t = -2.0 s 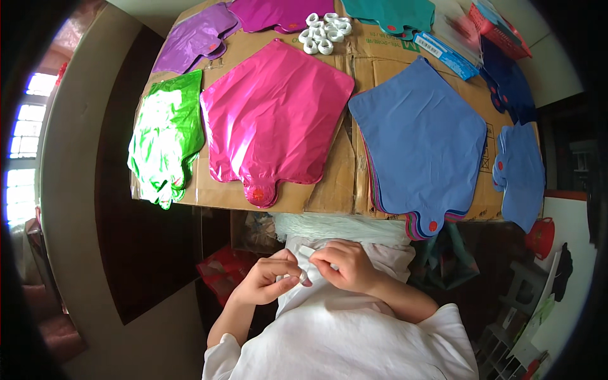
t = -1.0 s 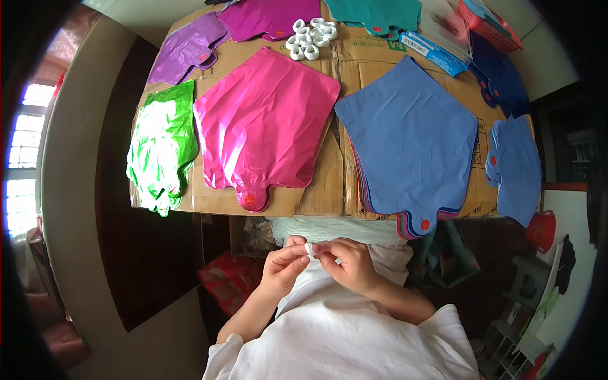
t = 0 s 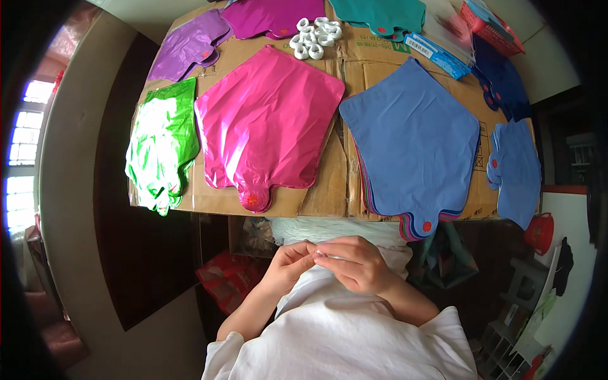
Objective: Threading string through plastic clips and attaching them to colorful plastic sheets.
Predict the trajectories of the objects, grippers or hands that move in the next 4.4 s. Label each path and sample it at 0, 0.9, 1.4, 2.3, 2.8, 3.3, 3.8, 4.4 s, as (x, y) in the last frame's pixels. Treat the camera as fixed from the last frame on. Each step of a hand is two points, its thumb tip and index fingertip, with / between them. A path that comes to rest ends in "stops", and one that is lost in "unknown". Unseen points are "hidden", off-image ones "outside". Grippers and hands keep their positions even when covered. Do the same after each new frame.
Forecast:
white ribbon coil: (318, 253) (323, 262) (336, 54) (328, 49) stops
white ribbon coil: hidden hidden hidden hidden hidden hidden (293, 252) (186, 306)
left hand: (314, 255)/(322, 256) (318, 268)/(315, 257) (278, 252)/(277, 247) (306, 246)/(305, 241) (300, 246)/(296, 244) (302, 249)/(299, 244) (276, 255)/(275, 254) (129, 343)/(128, 337)
right hand: (327, 264)/(317, 256) (330, 265)/(333, 259) (335, 47)/(345, 49) (336, 252)/(335, 247) (330, 251)/(330, 247) (330, 251)/(329, 245) (321, 259)/(315, 243) (284, 288)/(274, 248)

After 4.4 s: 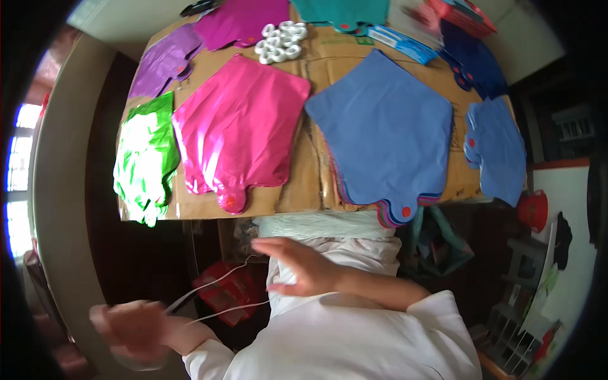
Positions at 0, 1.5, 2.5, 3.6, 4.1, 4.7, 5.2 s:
white ribbon coil: (176, 306) (292, 275) (298, 265) (275, 266) (276, 272) (244, 230) (260, 274)
left hand: (124, 343)/(123, 339) (269, 291)/(269, 290) (285, 258)/(289, 258) (281, 284)/(287, 276) (271, 276)/(272, 272) (244, 246)/(246, 240) (258, 270)/(259, 275)
right hand: (271, 286)/(257, 246) (326, 255)/(326, 253) (315, 273)/(316, 271) (294, 279)/(296, 278) (291, 261)/(291, 257) (282, 267)/(284, 265) (277, 262)/(280, 258)

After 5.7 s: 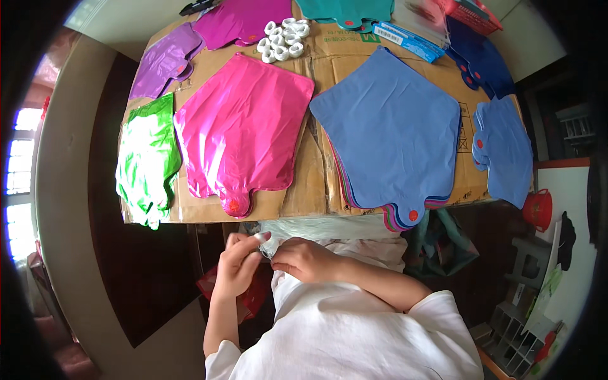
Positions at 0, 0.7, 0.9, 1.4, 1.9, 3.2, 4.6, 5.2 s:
white ribbon coil: (260, 238) (263, 252) (252, 267) (152, 261) (168, 271) (279, 265) (244, 231) (248, 235)
left hand: (260, 253)/(262, 245) (259, 253)/(256, 251) (251, 262)/(250, 269) (136, 259)/(143, 258) (157, 271)/(160, 274) (272, 265)/(276, 260) (249, 246)/(254, 247) (253, 252)/(257, 249)
right hand: (275, 267)/(278, 263) (273, 258)/(274, 253) (276, 252)/(276, 250) (278, 239)/(276, 234) (255, 271)/(242, 245) (297, 282)/(296, 283) (281, 259)/(281, 256) (274, 258)/(275, 254)

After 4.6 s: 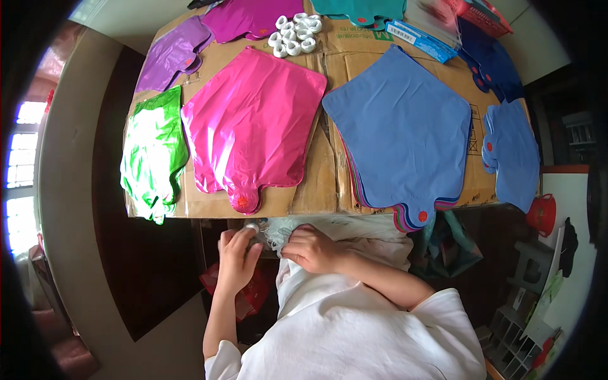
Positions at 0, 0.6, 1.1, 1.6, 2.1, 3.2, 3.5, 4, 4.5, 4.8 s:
white ribbon coil: (252, 228) (256, 231) (258, 266) (266, 258) (260, 238) (275, 252) (279, 259) (297, 247) (325, 39) (322, 34)
left hand: (256, 242)/(262, 244) (260, 249)/(264, 247) (249, 263)/(255, 265) (261, 259)/(266, 255) (257, 251)/(262, 244) (270, 255)/(277, 254) (275, 265)/(281, 262) (271, 249)/(257, 232) (250, 253)/(245, 250) (254, 251)/(248, 248)
right hand: (288, 256)/(288, 254) (281, 255)/(283, 251) (279, 255)/(281, 252) (276, 261)/(275, 260) (278, 261)/(278, 260) (284, 256)/(273, 243) (288, 270)/(282, 256) (305, 244)/(307, 237) (328, 36)/(333, 34) (326, 32)/(331, 34)

